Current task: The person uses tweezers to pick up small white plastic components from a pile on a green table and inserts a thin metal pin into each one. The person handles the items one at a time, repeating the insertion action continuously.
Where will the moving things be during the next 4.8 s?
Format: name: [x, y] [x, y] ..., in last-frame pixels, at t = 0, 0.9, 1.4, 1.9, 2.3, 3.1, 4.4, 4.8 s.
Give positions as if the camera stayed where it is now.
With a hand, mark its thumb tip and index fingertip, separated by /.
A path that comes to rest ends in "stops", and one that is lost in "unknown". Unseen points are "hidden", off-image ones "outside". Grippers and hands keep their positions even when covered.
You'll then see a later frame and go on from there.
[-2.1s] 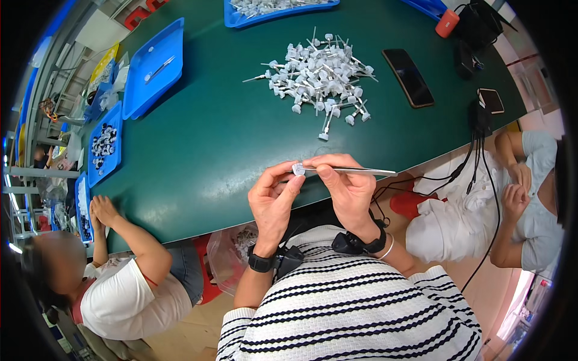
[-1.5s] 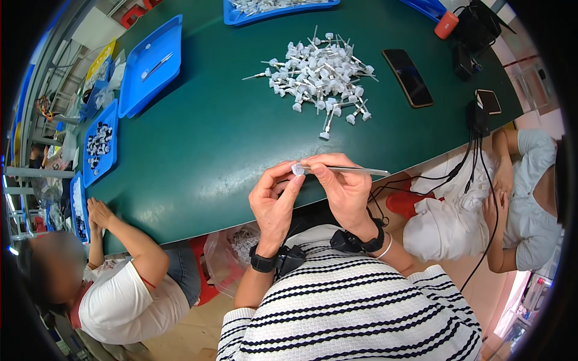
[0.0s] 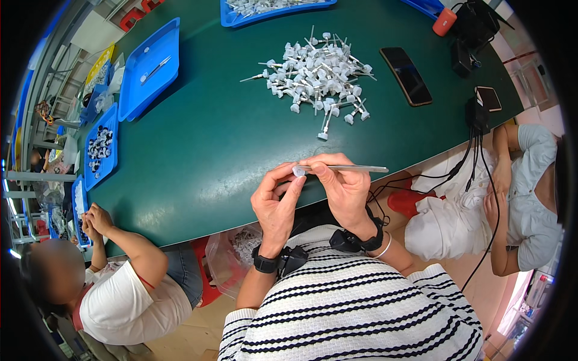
metal tweezers: [346, 168] [334, 169] [345, 165] [343, 166] [343, 169] [338, 166] stops
right hand: [314, 167]/[309, 161] [301, 168]/[301, 165] [312, 161]/[307, 157] [311, 163]/[305, 162] [312, 167]/[308, 162] [307, 168]/[305, 165] stops

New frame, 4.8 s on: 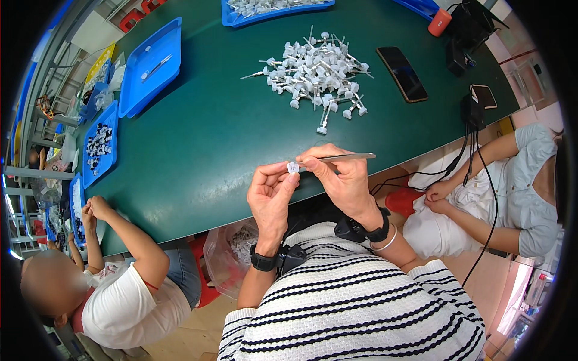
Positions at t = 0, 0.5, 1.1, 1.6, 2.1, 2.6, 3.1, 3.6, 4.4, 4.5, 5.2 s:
metal tweezers: [338, 159] [337, 158] [346, 153] [342, 160] [346, 160] [351, 170] [350, 170] [347, 171] [351, 174] [352, 174] [364, 162]
left hand: [294, 174]/[285, 164] [294, 176]/[285, 165] [290, 173]/[284, 155] [286, 172]/[289, 164] [288, 170]/[292, 163] [298, 175]/[293, 158] [305, 177]/[293, 162] [304, 178]/[292, 163] [288, 175]/[286, 162] [287, 175]/[286, 163] [222, 261]/[210, 249]
right hand: [305, 160]/[304, 158] [305, 161]/[304, 159] [314, 157]/[311, 150] [312, 163]/[309, 158] [318, 164]/[315, 158] [323, 170]/[318, 162] [319, 167]/[316, 161] [315, 167]/[313, 162] [321, 171]/[320, 165] [321, 172]/[320, 166] [338, 161]/[332, 156]

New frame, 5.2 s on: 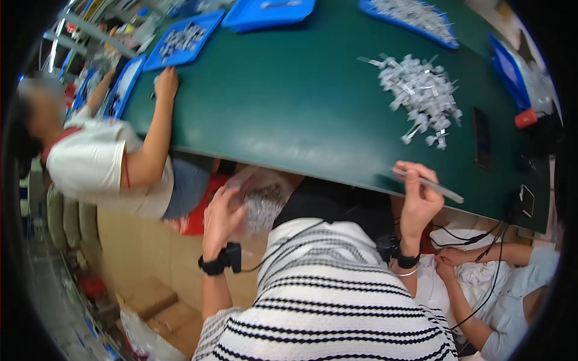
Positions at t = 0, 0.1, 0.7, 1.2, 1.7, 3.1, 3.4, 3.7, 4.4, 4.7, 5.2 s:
metal tweezers: [429, 184] [428, 179] [441, 188] [424, 178] [449, 190] [420, 179] [419, 180] [418, 181] [412, 177] [403, 175] [412, 175]
white plastic component with pin: [380, 64] [380, 64] [372, 76] [381, 159] [381, 136] [375, 159] [376, 159] [376, 160] [373, 161] [371, 159] [372, 155]
left hand: [245, 203]/[239, 186] [271, 178]/[272, 166] [368, 78]/[365, 77] [372, 163]/[379, 157] [370, 152]/[371, 145] [371, 168]/[373, 152] [372, 169]/[374, 154] [372, 169]/[374, 155] [370, 168]/[372, 155] [368, 167]/[370, 154] [368, 163]/[369, 151]
right hand: [409, 170]/[406, 164] [411, 166]/[408, 160] [425, 172]/[421, 167] [405, 162]/[401, 155] [442, 174]/[437, 166] [400, 162]/[395, 156] [400, 164]/[395, 157] [398, 163]/[393, 157] [391, 160]/[389, 159] [382, 158]/[384, 156] [390, 158]/[387, 153]

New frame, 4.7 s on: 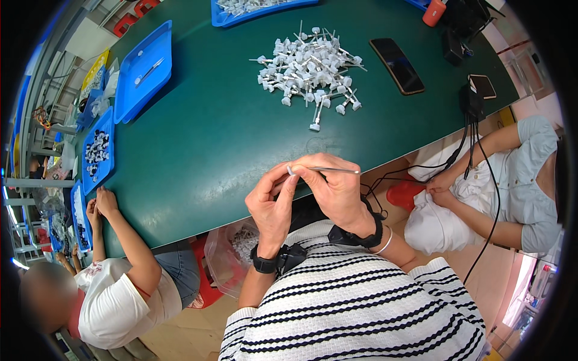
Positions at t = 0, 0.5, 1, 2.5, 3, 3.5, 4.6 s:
metal tweezers: [326, 170] [335, 164] [335, 164] [328, 160] [324, 159] [349, 151] [354, 163]
right hand: [295, 169]/[297, 165] [303, 163]/[299, 158] [301, 162]/[298, 160] [296, 163]/[296, 162] [295, 163]/[295, 160] [311, 151]/[310, 145] [329, 164]/[325, 160]

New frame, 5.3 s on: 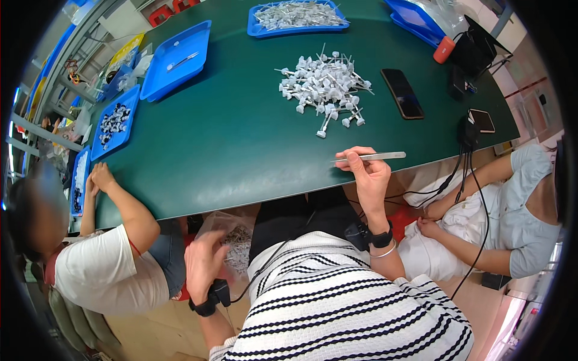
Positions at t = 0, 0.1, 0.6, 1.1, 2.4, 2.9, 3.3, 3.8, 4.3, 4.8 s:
metal tweezers: [369, 158] [374, 156] [383, 157] [342, 157] stops
white plastic component with pin: [322, 134] [322, 134] [312, 143] [295, 155] [301, 163] stops
left hand: [231, 242]/[228, 229] [264, 190]/[267, 179] [309, 146]/[309, 141] [295, 159]/[296, 148] [303, 170]/[296, 161] stops
right hand: [350, 154]/[344, 153] [355, 151]/[351, 150] [366, 151]/[360, 150] [318, 153]/[311, 150] [315, 150]/[311, 151] [316, 153]/[313, 154] stops

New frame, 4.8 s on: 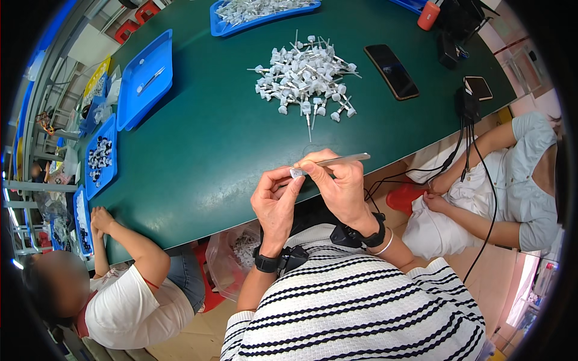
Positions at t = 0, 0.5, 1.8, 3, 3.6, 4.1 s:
metal tweezers: [334, 162] [320, 166] [337, 162] [333, 165] [332, 164] [330, 160]

